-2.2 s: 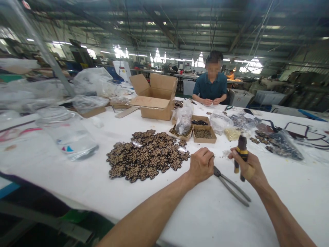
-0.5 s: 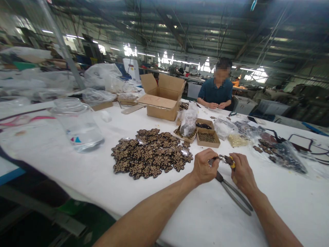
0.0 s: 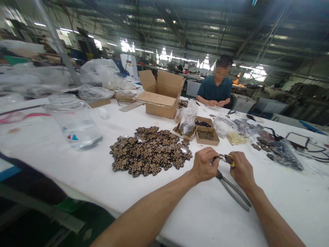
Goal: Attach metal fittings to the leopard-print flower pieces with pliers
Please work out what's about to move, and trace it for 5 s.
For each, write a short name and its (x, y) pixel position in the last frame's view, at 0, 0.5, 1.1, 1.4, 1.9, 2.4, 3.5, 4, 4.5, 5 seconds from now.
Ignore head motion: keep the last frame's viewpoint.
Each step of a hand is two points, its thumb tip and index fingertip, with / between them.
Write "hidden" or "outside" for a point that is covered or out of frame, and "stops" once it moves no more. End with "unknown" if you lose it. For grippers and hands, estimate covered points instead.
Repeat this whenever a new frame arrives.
yellow and black pliers: (230, 161) (230, 161) (230, 161) (230, 161) (245, 157) (249, 158) (267, 177) stops
leopard-print flower piece: (212, 160) (212, 160) (212, 161) (213, 160) (217, 156) (226, 165) hidden hidden hidden hidden
left hand: (219, 160)/(220, 161) (218, 160)/(220, 161) (218, 160)/(220, 162) (219, 159)/(220, 161) (224, 157)/(224, 156) (231, 160)/(228, 159) (218, 158)/(221, 155) (207, 154)/(209, 152) (212, 158)/(214, 155) (211, 155)/(213, 152)
right hand: (234, 163)/(229, 156) (233, 164)/(228, 157) (233, 162)/(229, 158) (233, 163)/(229, 158) (247, 160)/(246, 150) (262, 165)/(260, 160) (264, 168)/(264, 165) (244, 168)/(244, 170) (244, 169)/(246, 172) (240, 163)/(240, 165)

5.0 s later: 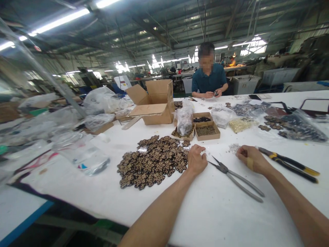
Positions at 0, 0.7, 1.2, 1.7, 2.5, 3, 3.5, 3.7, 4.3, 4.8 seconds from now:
leopard-print flower piece: hidden hidden (252, 122) (239, 122) (190, 148) (188, 148) (193, 149) (190, 149) (193, 151) (200, 154)
left hand: (204, 154)/(206, 150) (195, 149)/(197, 146) (196, 145)/(198, 144) (197, 148)/(199, 146) (190, 144)/(189, 145) (190, 145)/(189, 144) (195, 146)/(194, 145) (193, 146)/(191, 144) (195, 149)/(194, 147) (202, 154)/(202, 152)

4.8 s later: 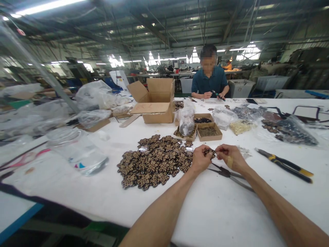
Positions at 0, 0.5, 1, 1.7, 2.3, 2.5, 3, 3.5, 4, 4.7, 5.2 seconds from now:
left hand: (212, 153)/(212, 151) (216, 153)/(211, 151) (212, 154)/(213, 151) (215, 154)/(215, 155) (215, 154)/(214, 152) (215, 155)/(212, 150) (214, 157)/(218, 155) (214, 158)/(219, 155) (216, 158)/(218, 156) (213, 157)/(215, 158) (215, 159)/(216, 159)
right hand: (215, 153)/(216, 153) (215, 155)/(217, 153) (216, 154)/(218, 152) (217, 154)/(218, 155) (218, 151)/(219, 155) (219, 152)/(220, 156) (219, 154)/(222, 158) (221, 156)/(225, 160) (219, 155)/(222, 160) (216, 155)/(217, 158) (218, 157)/(222, 161)

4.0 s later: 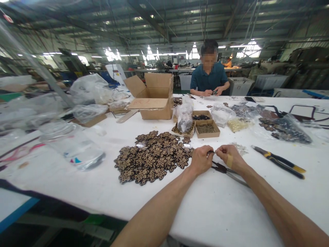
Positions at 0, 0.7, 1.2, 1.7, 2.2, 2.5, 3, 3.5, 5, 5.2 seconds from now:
right hand: (216, 152)/(219, 156) (213, 151)/(214, 154) (215, 153)/(218, 158) (214, 150)/(215, 156) (212, 150)/(213, 153) (220, 145)/(220, 150) (236, 160)/(235, 161) (228, 157)/(230, 158) (218, 156)/(220, 160) (217, 154)/(219, 158)

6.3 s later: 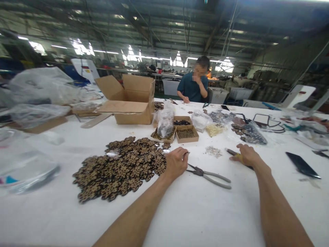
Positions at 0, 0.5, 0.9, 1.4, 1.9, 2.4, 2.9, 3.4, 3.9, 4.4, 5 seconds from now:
yellow and black pliers: (238, 156) (238, 148) (214, 150) (201, 156) (197, 156) (196, 157) (197, 157) (198, 156) (198, 157) (199, 157) (201, 157)
leopard-print flower piece: (187, 154) (179, 156) (181, 158) (178, 158) (176, 161) (176, 162) (177, 162) (177, 162) stops
left hand: (186, 154)/(188, 154) (180, 157)/(182, 157) (181, 159)/(183, 159) (180, 159)/(182, 158) (179, 160)/(180, 160) (179, 161)/(180, 161) (180, 161)/(181, 162) (180, 162)/(181, 163) (181, 162)/(182, 163) stops
right hand: (228, 157)/(231, 151) (235, 146)/(234, 150) (209, 149)/(207, 146) (201, 160)/(196, 147) (203, 161)/(194, 148) (202, 161)/(193, 148) (204, 160)/(193, 148) (204, 160)/(195, 150) (204, 159)/(195, 150) (203, 159)/(195, 152) (202, 157)/(198, 154)

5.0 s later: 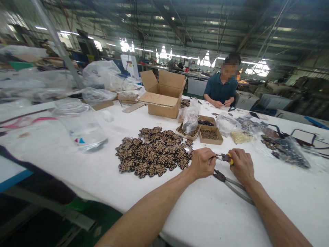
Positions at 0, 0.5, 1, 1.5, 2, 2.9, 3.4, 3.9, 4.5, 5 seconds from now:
yellow and black pliers: (229, 158) (228, 159) (242, 153) (256, 162) (271, 170) (261, 164) stops
leopard-print flower piece: (212, 158) (212, 158) (214, 157) (183, 144) hidden hidden hidden hidden hidden hidden
small bunch of leopard-print flower pieces: hidden hidden hidden hidden hidden (271, 134) (267, 127) (261, 130) (272, 149) (275, 156)
left hand: (215, 158)/(216, 160) (215, 159)/(216, 160) (218, 157)/(219, 157) (186, 145)/(187, 144) (202, 140)/(201, 137) (212, 144)/(215, 143) (215, 142)/(219, 140) (217, 141)/(221, 140) (216, 147)/(220, 147) (211, 149)/(214, 150)
right hand: (233, 159)/(229, 153) (233, 159)/(229, 155) (247, 160)/(244, 147) unknown

